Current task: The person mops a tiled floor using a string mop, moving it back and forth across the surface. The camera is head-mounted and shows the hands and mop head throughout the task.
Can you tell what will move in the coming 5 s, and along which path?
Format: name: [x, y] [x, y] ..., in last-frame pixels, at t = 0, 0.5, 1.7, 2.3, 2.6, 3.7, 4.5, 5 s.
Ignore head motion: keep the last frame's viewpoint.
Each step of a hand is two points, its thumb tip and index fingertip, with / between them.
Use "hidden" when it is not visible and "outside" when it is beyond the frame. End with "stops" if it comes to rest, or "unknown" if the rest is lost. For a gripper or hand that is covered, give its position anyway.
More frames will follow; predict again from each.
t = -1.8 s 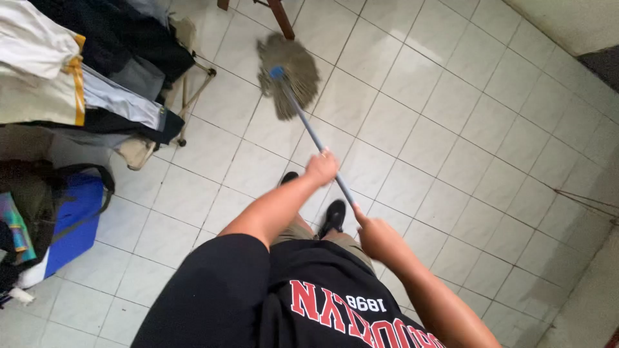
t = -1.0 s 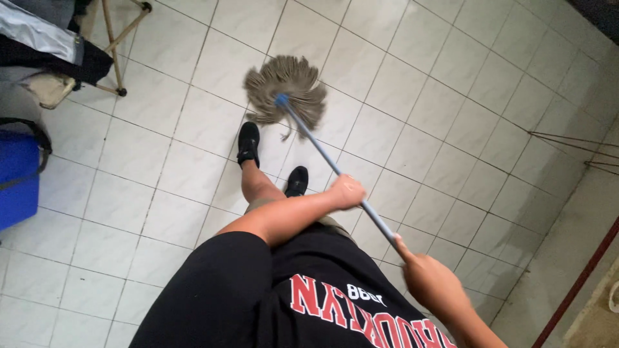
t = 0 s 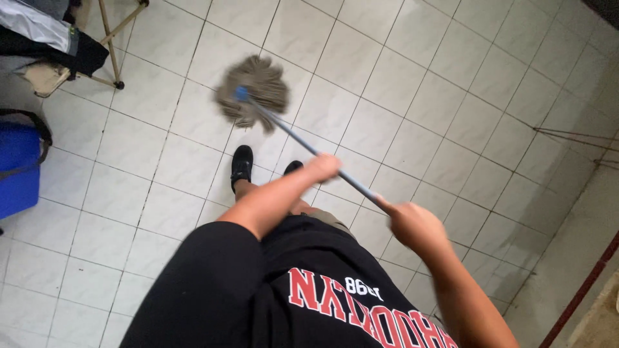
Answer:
string mop with grey handle: [243, 95] [245, 95] [248, 110] [93, 97] [148, 108] [211, 165] [160, 209] [266, 174]
left hand: [333, 177]/[330, 177] [344, 178]/[343, 176] [346, 185]/[343, 188] [227, 159]/[226, 157] [268, 190]/[269, 189] [319, 227]/[317, 219] [268, 228]/[265, 220] [339, 225]/[337, 216]
right hand: [397, 220]/[378, 197] [404, 228]/[384, 203] [394, 234]/[390, 217] [244, 196]/[231, 177] [275, 259]/[268, 224] [341, 312]/[334, 281] [298, 292]/[291, 274] [342, 322]/[346, 295]

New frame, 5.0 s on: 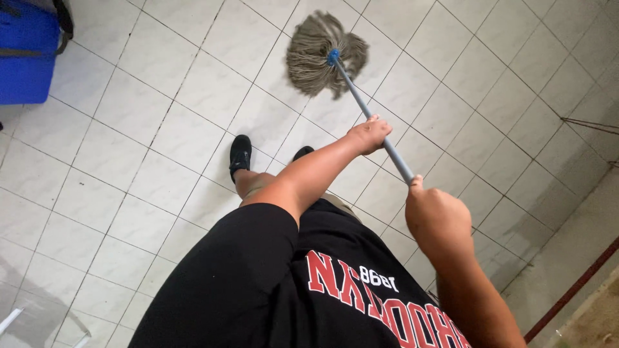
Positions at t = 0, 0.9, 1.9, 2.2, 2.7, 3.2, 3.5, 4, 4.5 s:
string mop with grey handle: [334, 57] [139, 58] [119, 81] [197, 109] [263, 165] [202, 165] [280, 182] [130, 185] [60, 152]
left hand: [385, 145]/[384, 136] [262, 113]/[259, 105] [250, 128]/[247, 121] [302, 166]/[302, 158] [315, 213]/[315, 208] [290, 194]/[289, 192] [332, 220]/[332, 216] [241, 204]/[240, 201] [200, 176]/[194, 169]
right hand: [415, 198]/[415, 178] [269, 114]/[267, 115] [259, 140]/[265, 150] [325, 215]/[323, 225] [308, 310]/[317, 314] [327, 267]/[322, 267] [332, 310]/[330, 315] [242, 265]/[243, 261] [136, 232]/[150, 238]

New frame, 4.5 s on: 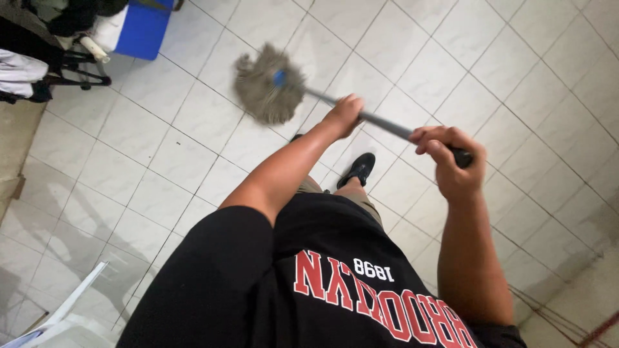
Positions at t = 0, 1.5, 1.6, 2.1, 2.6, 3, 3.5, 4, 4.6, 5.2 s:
string mop with grey handle: [280, 78] [287, 14] [274, 39] [256, 62] outside [200, 74] [152, 31] outside [150, 124] [249, 112]
left hand: [362, 122]/[358, 114] [371, 65]/[365, 62] [366, 71]/[358, 70] [356, 80]/[352, 78] [385, 53]/[383, 55] [296, 88]/[290, 87] [275, 61]/[272, 61] [262, 27]/[258, 33] [266, 116]/[265, 117] [330, 107]/[328, 110]
right hand: [426, 137]/[425, 147] [415, 74]/[421, 84] [432, 56]/[436, 68] [445, 38]/[437, 44] [444, 64]/[449, 69] [331, 45]/[329, 51] [279, 21]/[285, 25] [242, 8]/[248, 14] [295, 104]/[299, 103] [339, 154]/[340, 147]

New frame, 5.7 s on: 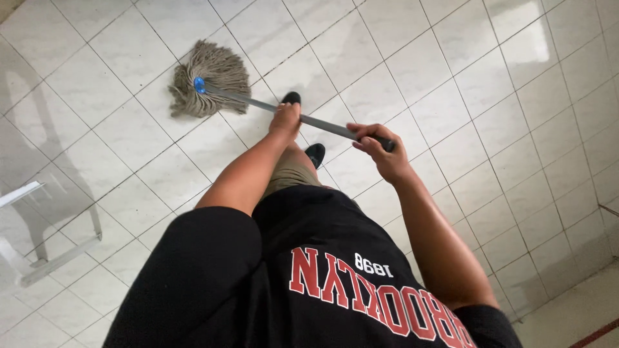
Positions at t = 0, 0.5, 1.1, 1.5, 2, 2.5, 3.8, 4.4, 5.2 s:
string mop with grey handle: [200, 85] [352, 55] [149, 62] [97, 48] [184, 35] [123, 99] [169, 145] [253, 164] [32, 130]
left hand: [299, 123]/[295, 115] [384, 121]/[381, 121] [258, 110]/[256, 105] [226, 109]/[230, 102] [270, 109]/[270, 107] [239, 143]/[239, 141] [259, 183]/[261, 182] [315, 206]/[310, 205] [175, 168]/[173, 161]
right hand: [360, 136]/[356, 133] [387, 169]/[388, 162] [285, 123]/[286, 120] [233, 118]/[236, 116] [218, 156]/[220, 146] [268, 183]/[270, 179] [295, 245]/[293, 241] [300, 297]/[304, 287] [138, 218]/[141, 213]

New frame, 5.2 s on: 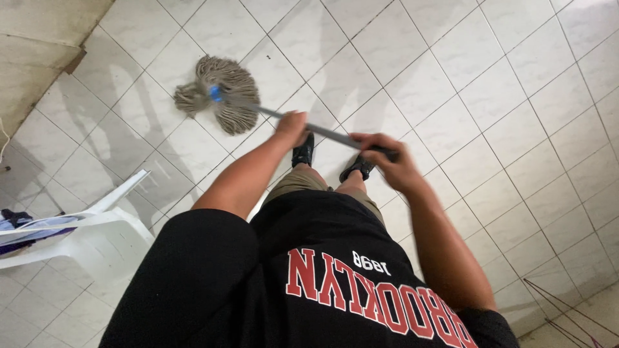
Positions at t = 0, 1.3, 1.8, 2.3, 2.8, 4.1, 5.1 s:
string mop with grey handle: [216, 94] [222, 99] [280, 45] [268, 69] outside outside outside
left hand: [306, 132]/[302, 126] [319, 131]/[314, 128] [359, 92]/[354, 89] [361, 91]/[359, 82] [395, 59]/[394, 61] [263, 42]/[262, 36] [329, 63]/[329, 62]
right hand: [359, 154]/[358, 151] [366, 168]/[361, 170] [428, 123]/[421, 131] [466, 91]/[453, 89] [486, 99]/[472, 96] [286, 33]/[282, 32] [346, 88]/[336, 82]

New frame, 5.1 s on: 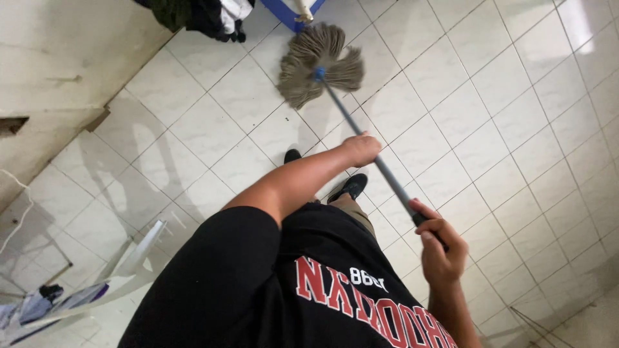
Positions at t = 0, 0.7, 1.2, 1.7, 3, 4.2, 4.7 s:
string mop with grey handle: [319, 74] [337, 87] [352, 153] [302, 163] [240, 138] [68, 109] [51, 118]
left hand: [370, 161]/[369, 159] [386, 154]/[383, 157] [401, 199]/[398, 193] [356, 188]/[351, 181] [333, 165]/[334, 158] [211, 124]/[205, 114] [183, 141]/[184, 133]
right hand: [423, 237]/[418, 236] [445, 243]/[438, 243] [475, 285]/[470, 285] [439, 268]/[436, 269] [385, 246]/[379, 251] [212, 178]/[208, 186] [168, 201]/[180, 212]

